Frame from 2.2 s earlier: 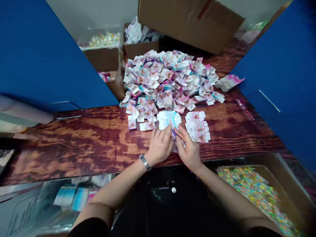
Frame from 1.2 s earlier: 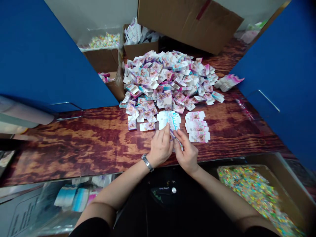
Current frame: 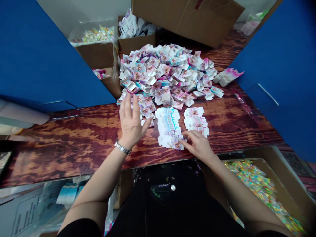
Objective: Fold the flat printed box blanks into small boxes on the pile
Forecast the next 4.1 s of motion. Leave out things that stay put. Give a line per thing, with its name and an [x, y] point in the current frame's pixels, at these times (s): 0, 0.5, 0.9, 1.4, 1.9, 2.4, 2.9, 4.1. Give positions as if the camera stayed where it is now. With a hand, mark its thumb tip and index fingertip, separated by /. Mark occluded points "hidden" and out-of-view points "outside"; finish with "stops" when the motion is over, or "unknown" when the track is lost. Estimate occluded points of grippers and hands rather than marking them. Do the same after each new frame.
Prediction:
small purple printed box: [171, 142] [179, 141] [178, 140] [173, 134] [173, 135] [172, 135] hidden hidden
left hand: [153, 119]/[138, 97] [176, 148]/[180, 136] [176, 148]/[177, 137] [174, 142]/[172, 129] [176, 142]/[172, 128] [172, 139]/[170, 122] [155, 119]/[137, 97] [172, 141]/[170, 127]
right hand: [180, 140]/[182, 134] [183, 137]/[184, 138] [182, 134]/[182, 134] [178, 141]/[174, 136] [176, 133]/[175, 130] [178, 138]/[175, 128] [181, 137]/[180, 131] [178, 141]/[174, 135]

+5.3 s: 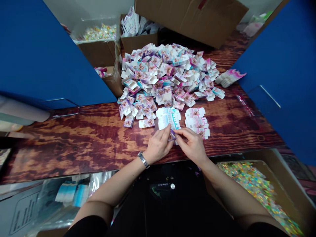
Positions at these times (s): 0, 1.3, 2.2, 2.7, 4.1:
small purple printed box: [172, 135] [171, 134] [121, 112] stops
left hand: [172, 140]/[172, 124] [172, 139]/[170, 123] [169, 136]/[169, 120] [172, 145]/[175, 133] [171, 142]/[173, 133]
right hand: [177, 135]/[172, 132] [177, 141]/[173, 132] [173, 142]/[177, 135] [178, 134]/[179, 133] [179, 137]/[177, 128]

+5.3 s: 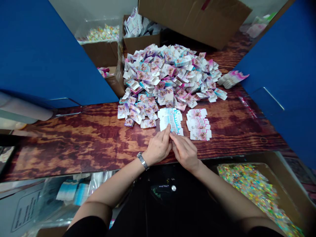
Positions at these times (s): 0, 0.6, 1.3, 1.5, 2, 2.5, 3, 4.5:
small purple printed box: [172, 136] [173, 134] [138, 120] stops
left hand: [171, 142]/[172, 124] [169, 140]/[172, 123] [171, 137]/[171, 123] [175, 146]/[177, 134] [169, 142]/[173, 133] [169, 142]/[172, 132] [171, 142]/[170, 130] [173, 141]/[170, 127]
right hand: [174, 143]/[171, 133] [173, 141]/[172, 129] [175, 142]/[175, 132] [176, 139]/[176, 133] [177, 137]/[175, 133] [179, 134]/[177, 133] [179, 132]/[178, 130] [174, 134]/[172, 131]

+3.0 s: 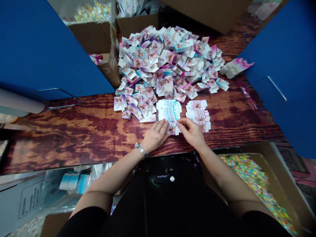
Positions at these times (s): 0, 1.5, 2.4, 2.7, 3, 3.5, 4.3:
small purple printed box: [173, 129] [170, 127] [132, 90] [128, 93] stops
left hand: [169, 135]/[169, 122] [172, 133]/[169, 120] [155, 108]/[139, 83] [168, 131]/[169, 118] [169, 136]/[173, 125] [169, 133]/[168, 121] [170, 134]/[173, 124]
right hand: [178, 124]/[177, 122] [173, 126]/[171, 123] [179, 126]/[178, 119] [173, 131]/[173, 123] [176, 127]/[175, 127] [176, 129]/[175, 122] [179, 125]/[174, 122]

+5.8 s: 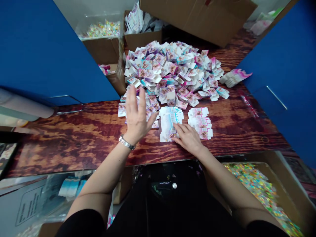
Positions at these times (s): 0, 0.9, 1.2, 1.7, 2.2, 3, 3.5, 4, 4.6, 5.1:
left hand: [158, 114]/[145, 90] [171, 140]/[173, 128] [167, 138]/[172, 129] [168, 140]/[174, 131] [167, 139]/[169, 131] [172, 141]/[172, 132] [172, 141]/[170, 131] [170, 140]/[169, 129] [168, 139]/[170, 126] [171, 138]/[170, 124]
right hand: [173, 137]/[173, 124] [173, 135]/[172, 126] [175, 135]/[173, 125] [177, 134]/[174, 132] [175, 136]/[172, 129] [178, 131]/[175, 126] [173, 134]/[171, 130] [174, 135]/[168, 132] [175, 137]/[169, 130] [176, 134]/[171, 127]

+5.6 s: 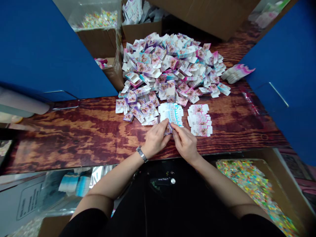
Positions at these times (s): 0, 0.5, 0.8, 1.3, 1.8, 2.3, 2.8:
small purple printed box: [169, 129] [169, 131] [166, 130] [143, 76] hidden hidden hidden
left hand: [169, 134]/[170, 119] [167, 135]/[169, 122] [164, 133]/[165, 121] [152, 94]/[148, 76] [174, 117]/[174, 108] [179, 123]/[175, 111] [179, 125]/[175, 113]
right hand: [174, 133]/[170, 123] [172, 136]/[170, 124] [170, 138]/[167, 127] [166, 143]/[162, 135] [166, 143]/[161, 136] [168, 148]/[162, 143] [179, 141]/[180, 133]

